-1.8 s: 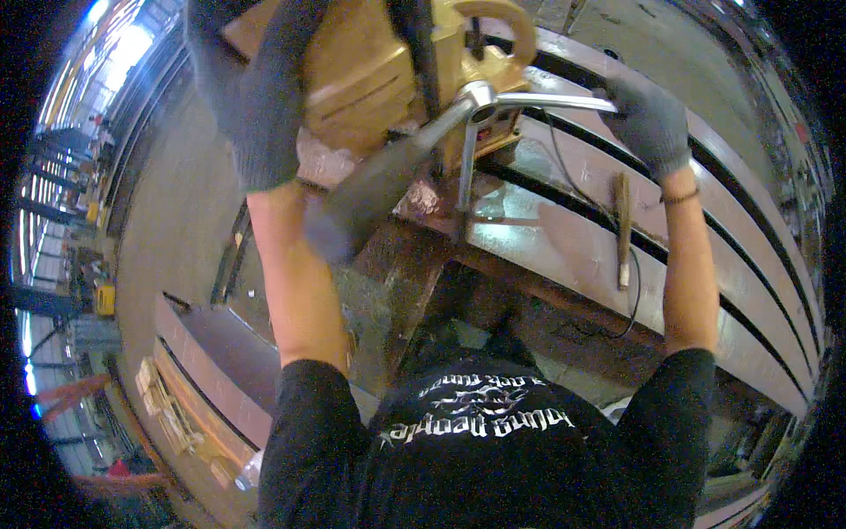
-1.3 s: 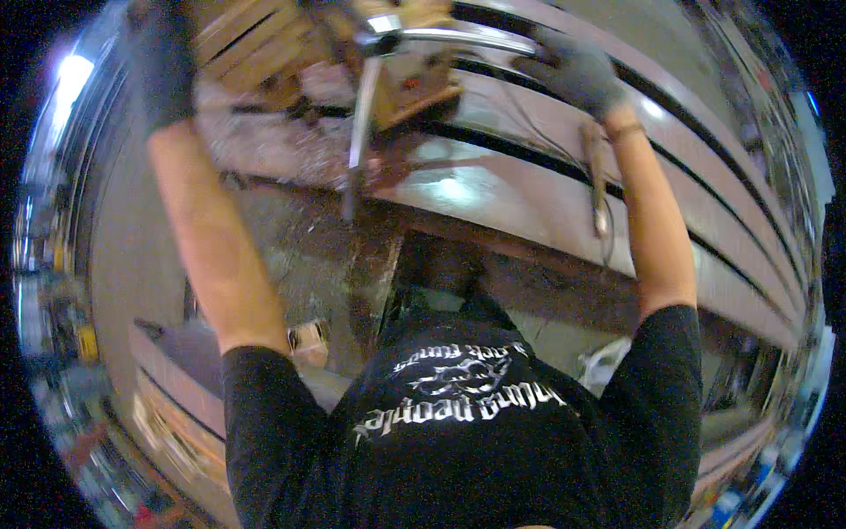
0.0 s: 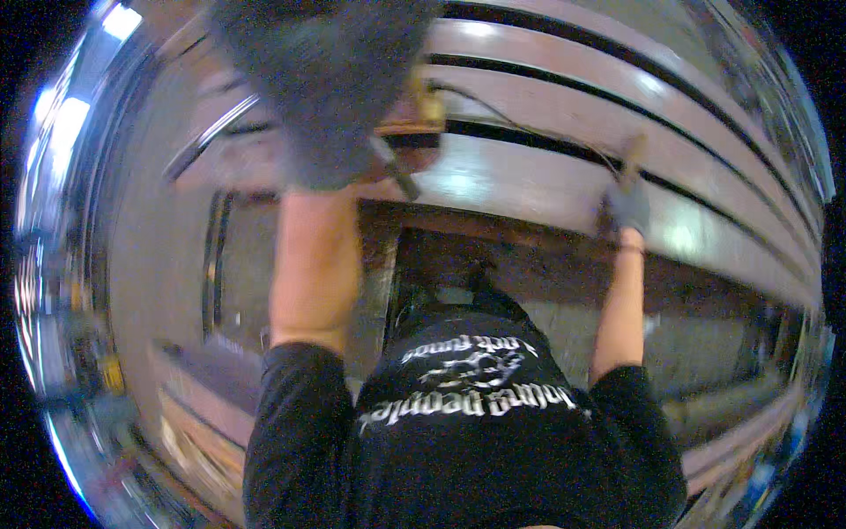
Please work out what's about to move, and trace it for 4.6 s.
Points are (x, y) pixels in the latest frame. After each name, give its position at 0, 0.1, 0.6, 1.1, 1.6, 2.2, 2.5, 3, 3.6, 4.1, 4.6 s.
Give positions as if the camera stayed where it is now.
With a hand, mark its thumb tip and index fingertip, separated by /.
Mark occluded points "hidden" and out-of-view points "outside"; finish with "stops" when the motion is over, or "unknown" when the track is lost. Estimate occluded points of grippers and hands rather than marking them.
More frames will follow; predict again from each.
yellow magnetic drill press: (403, 112) (404, 140) (322, 68) (339, 65) (348, 69) (503, 99) (614, 144) (669, 154) (668, 168) (674, 187) (676, 185)
brown bristle brush: (629, 172) (641, 178) (522, 68) outside outside (706, 104) (774, 184) (745, 205) (728, 214) (722, 231) (722, 231)
left hand: outside outside (104, 59)/(132, 46) (302, 159)/(297, 170) (376, 162)/(370, 179) (488, 220)/(483, 235) (583, 255)/(569, 264) (696, 278)/(684, 270) (696, 278)/(682, 273) (703, 278)/(679, 268) (704, 276)/(675, 263)
right hand: (612, 183)/(627, 181) (629, 180)/(629, 186) (505, 102)/(500, 112) outside (377, 23)/(375, 27) (599, 113)/(599, 120) (711, 188)/(691, 171) (739, 171)/(731, 147) (710, 221)/(716, 214) (692, 226)/(718, 197) (687, 241)/(706, 209)

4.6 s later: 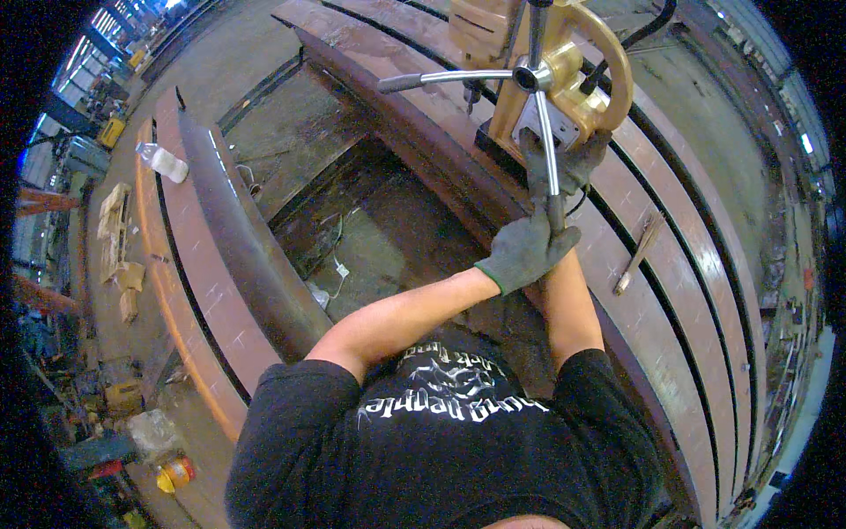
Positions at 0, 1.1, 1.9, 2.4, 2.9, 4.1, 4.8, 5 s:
yellow magnetic drill press: (535, 77) (538, 59) (546, 64) (545, 63) (544, 76) (558, 143) (523, 156) (528, 164)
left hand: (577, 237)/(549, 215) outside outside outside outside unknown
right hand: (549, 151)/(584, 133) (520, 175)/(533, 179) (532, 190)/(543, 200) (532, 192)/(539, 192) (535, 190)/(545, 201) (604, 210)/(612, 214) (573, 197)/(578, 190) (586, 194)/(598, 193)

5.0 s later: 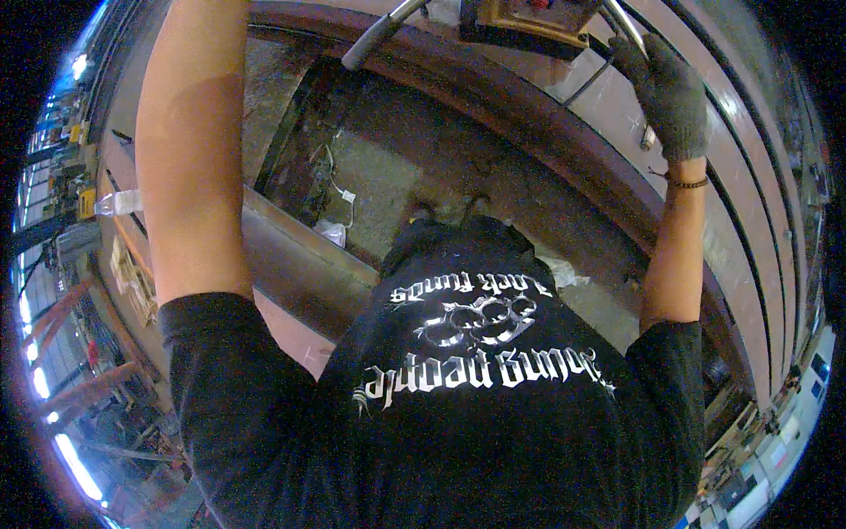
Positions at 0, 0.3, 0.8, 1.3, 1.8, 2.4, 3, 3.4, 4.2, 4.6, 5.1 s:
yellow magnetic drill press: (526, 19) (540, 26) outside outside outside outside outside outside (556, 5) outside outside
right hand: (616, 48)/(628, 46) (660, 56)/(663, 40) (680, 45)/(695, 40) (677, 50)/(705, 65) (678, 48)/(709, 68) (694, 49)/(713, 48) (722, 58)/(744, 53) (730, 66)/(754, 78) (499, 57)/(501, 57) (470, 63)/(470, 64) (732, 73)/(744, 58)

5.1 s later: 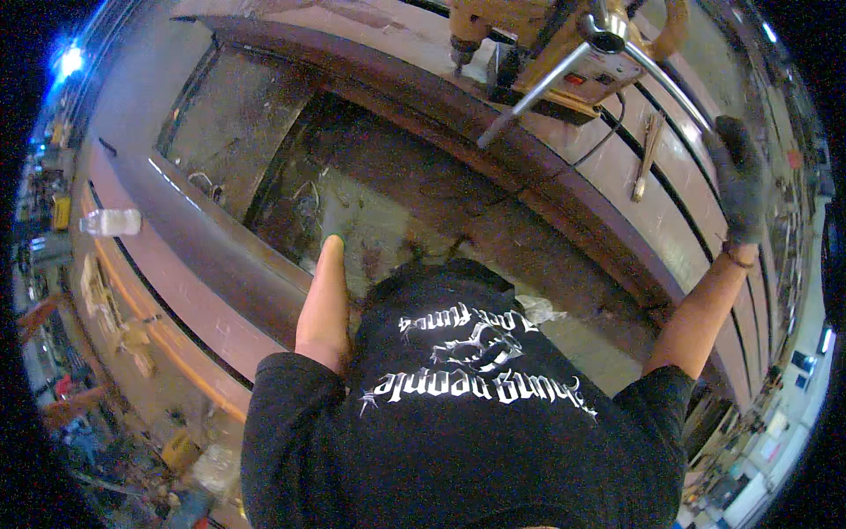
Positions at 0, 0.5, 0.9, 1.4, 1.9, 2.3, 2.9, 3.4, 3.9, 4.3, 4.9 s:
yellow magnetic drill press: (568, 46) (468, 37) (474, 30) (547, 47) (564, 55) (559, 50) (567, 47) (492, 15) outside outside (563, 32)
plastic bottle of white coolant: (112, 222) (112, 222) (112, 222) (112, 222) (112, 222) (112, 222) (112, 222) (112, 222) (112, 220) (125, 181) (444, 177)
left hand: (356, 199)/(326, 180) (370, 234)/(346, 226) (354, 230)/(337, 224) (375, 222)/(357, 217) (404, 181)/(386, 163) (440, 109)/(442, 76) (340, 228)/(320, 211) (163, 172)/(130, 175) (130, 196)/(118, 203) (140, 160)/(128, 166) (464, 173)/(442, 151)
right hand: (708, 133)/(718, 118) (192, 25)/outside outside outside (739, 46)/(726, 50) (601, 139)/(589, 147) (764, 120)/(749, 119) outside outside outside outside

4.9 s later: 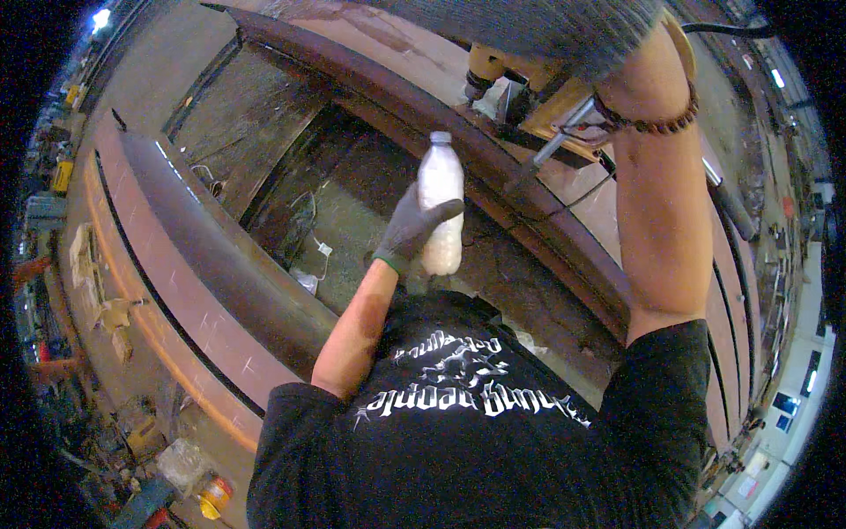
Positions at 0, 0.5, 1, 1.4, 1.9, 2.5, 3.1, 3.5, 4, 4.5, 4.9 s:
yellow magnetic drill press: (562, 86) (581, 106) (574, 109) (574, 108) (567, 111) (559, 112) (628, 98) (589, 32) (593, 28) (601, 24) (611, 40)
plastic bottle of white coolant: (440, 205) (462, 226) (465, 224) (468, 218) (468, 220) (478, 214) (488, 214) (445, 211) (443, 207) (458, 204) (475, 212)
left hand: (459, 205)/(442, 179) (481, 210)/(472, 210) (483, 210)/(472, 212) (485, 203)/(476, 206) (484, 205)/(475, 210) (490, 215)/(490, 194) (500, 219)/(499, 199) (437, 198)/(452, 193) (434, 198)/(447, 196) (454, 201)/(461, 194) (483, 205)/(486, 195)
right hand: outside outside outside outside/(451, 2) outside/(432, 6) outside/(429, 6) outside (304, 4)/outside (298, 12)/outside outside outside

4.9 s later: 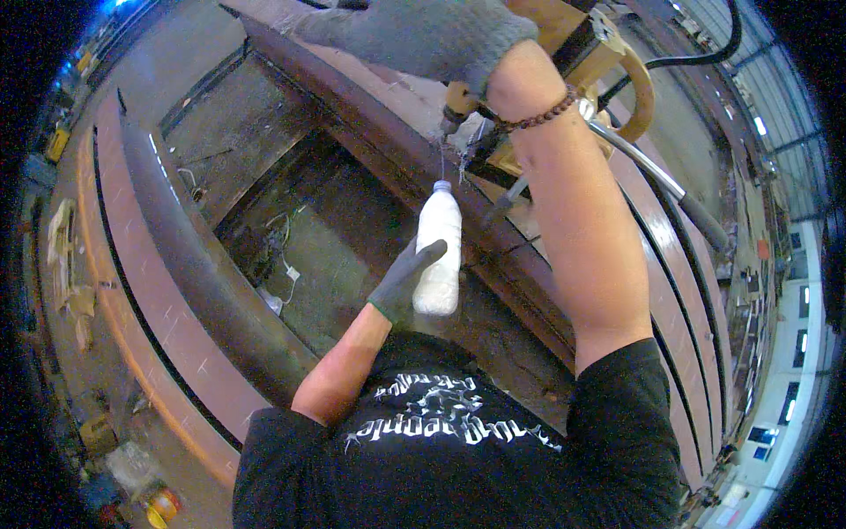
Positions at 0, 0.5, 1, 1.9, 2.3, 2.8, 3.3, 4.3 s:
yellow magnetic drill press: (562, 79) (549, 95) (551, 112) (533, 113) (540, 124) (540, 126) (532, 122) (531, 125)
left hand: (445, 242)/(449, 234) (448, 245)/(450, 235) (460, 244)/(460, 225) (460, 236)/(458, 221) (463, 236)/(464, 224) stops
right hand: (313, 14)/(363, 33) (294, 23)/(375, 48) (345, 21)/(398, 37) (312, 38)/(374, 46) (329, 25)/(390, 38) (329, 28)/(384, 39) (329, 35)/(398, 52) (316, 43)/(389, 65)

